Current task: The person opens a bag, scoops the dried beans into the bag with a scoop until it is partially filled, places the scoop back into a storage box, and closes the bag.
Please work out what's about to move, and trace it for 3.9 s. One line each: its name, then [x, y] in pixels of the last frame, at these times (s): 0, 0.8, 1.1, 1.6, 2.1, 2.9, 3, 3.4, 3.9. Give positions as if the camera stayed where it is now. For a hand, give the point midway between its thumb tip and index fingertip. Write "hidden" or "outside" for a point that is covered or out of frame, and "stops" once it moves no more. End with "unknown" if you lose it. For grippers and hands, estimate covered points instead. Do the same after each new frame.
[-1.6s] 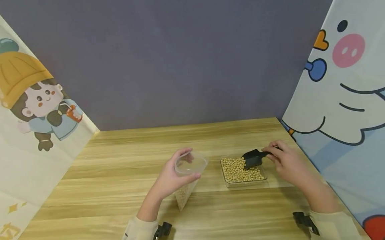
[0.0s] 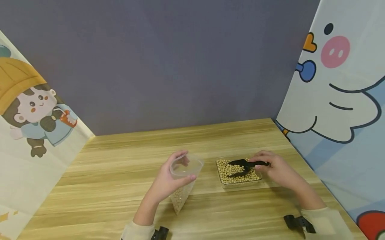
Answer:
black plastic scoop: [244, 167] [247, 163] [245, 157] [214, 148] [216, 148] [260, 164] [258, 165] [250, 170] [240, 172]
clear plastic zip bag: [183, 181] [183, 181] [186, 180] [190, 179] [191, 179] [187, 178] stops
left hand: [193, 165] [192, 165] [196, 163] [205, 162] [204, 162] [196, 163] stops
right hand: [254, 165] [261, 161] [258, 153] [230, 141] [231, 141] [271, 157] [270, 158] [262, 167] [251, 172]

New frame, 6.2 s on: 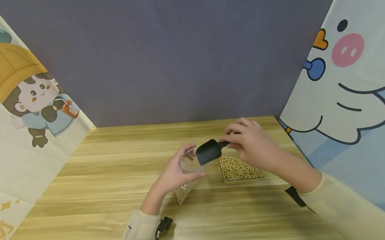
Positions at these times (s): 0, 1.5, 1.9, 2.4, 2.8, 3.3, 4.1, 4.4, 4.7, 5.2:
black plastic scoop: [211, 151] [252, 164] [244, 165] [239, 166] stops
right hand: [227, 145] [266, 162] [257, 165] [252, 165] stops

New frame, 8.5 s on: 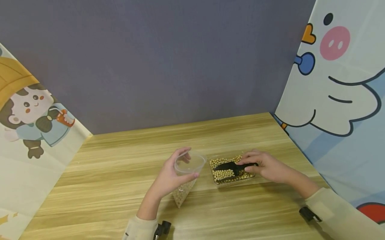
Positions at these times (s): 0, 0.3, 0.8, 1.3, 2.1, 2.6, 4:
black plastic scoop: [231, 170] [231, 171] [232, 171] [232, 172] [225, 148] [209, 152] [230, 162]
right hand: [243, 169] [243, 169] [244, 170] [244, 170] [240, 147] [225, 142] [243, 161]

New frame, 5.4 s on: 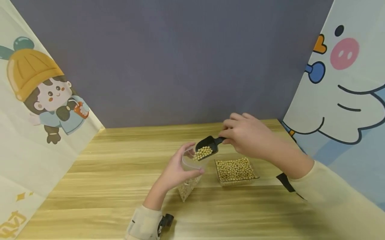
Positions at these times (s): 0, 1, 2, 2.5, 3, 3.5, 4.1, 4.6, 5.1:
black plastic scoop: [208, 147] [255, 152] [253, 162] [243, 165] [248, 167] [243, 170] [240, 171] [244, 164] [218, 145]
right hand: [224, 141] [260, 148] [260, 156] [246, 159] [261, 163] [255, 170] [251, 171] [259, 162] [235, 141]

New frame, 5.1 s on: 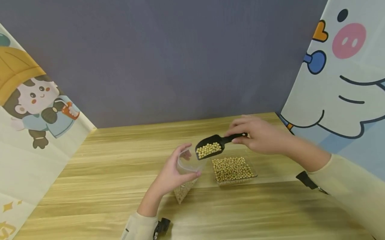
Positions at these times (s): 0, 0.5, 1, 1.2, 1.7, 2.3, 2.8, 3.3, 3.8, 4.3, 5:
black plastic scoop: [214, 145] [206, 150] [249, 155] [248, 156] [241, 161] [234, 166] [237, 165] [237, 146] [203, 150] [234, 150] [251, 164]
right hand: [231, 140] [220, 139] [263, 147] [262, 150] [255, 158] [246, 165] [251, 163] [253, 144] [219, 143] [250, 142] [264, 153]

